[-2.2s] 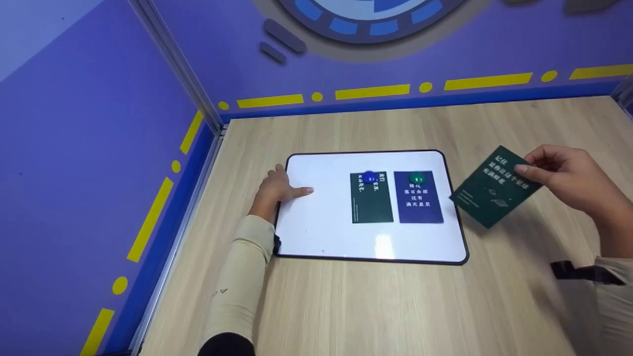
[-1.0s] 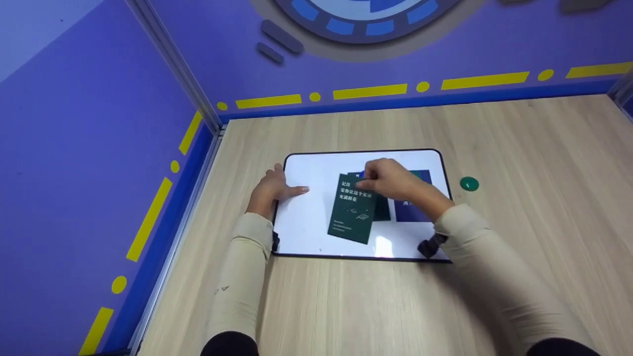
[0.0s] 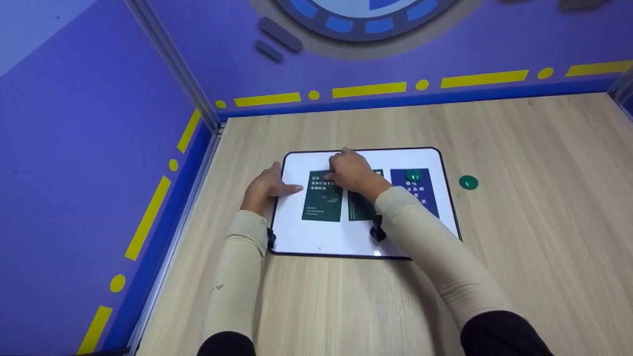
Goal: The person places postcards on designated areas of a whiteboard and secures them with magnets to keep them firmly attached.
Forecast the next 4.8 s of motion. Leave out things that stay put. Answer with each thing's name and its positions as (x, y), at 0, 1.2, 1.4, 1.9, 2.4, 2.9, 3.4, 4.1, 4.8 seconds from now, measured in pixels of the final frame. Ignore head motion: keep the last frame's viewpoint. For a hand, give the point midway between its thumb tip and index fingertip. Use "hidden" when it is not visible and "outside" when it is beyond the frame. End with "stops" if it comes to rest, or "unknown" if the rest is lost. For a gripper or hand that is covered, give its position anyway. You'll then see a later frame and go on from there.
right hand: (331, 178) (329, 173) (328, 173) (327, 177) (330, 179) (329, 178) (329, 179) (329, 178) (359, 164)

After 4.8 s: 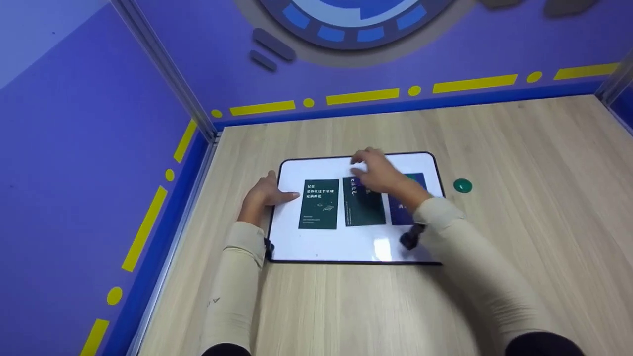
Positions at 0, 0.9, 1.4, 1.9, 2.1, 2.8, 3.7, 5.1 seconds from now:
round green magnet: (462, 185) (462, 185) (462, 185) (462, 184) (462, 184) (462, 184) (460, 181) (344, 180)
right hand: (354, 170) (467, 184) (466, 187) (466, 186) (467, 187) (467, 188) (464, 184) (347, 183)

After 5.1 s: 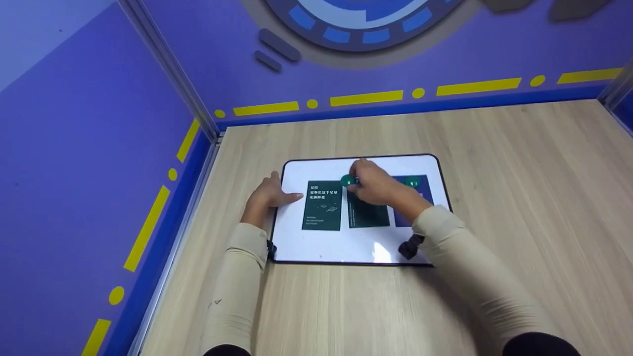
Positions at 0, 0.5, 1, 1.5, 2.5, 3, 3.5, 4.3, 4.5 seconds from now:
round green magnet: (348, 181) (331, 183) stops
right hand: (351, 184) (333, 186) stops

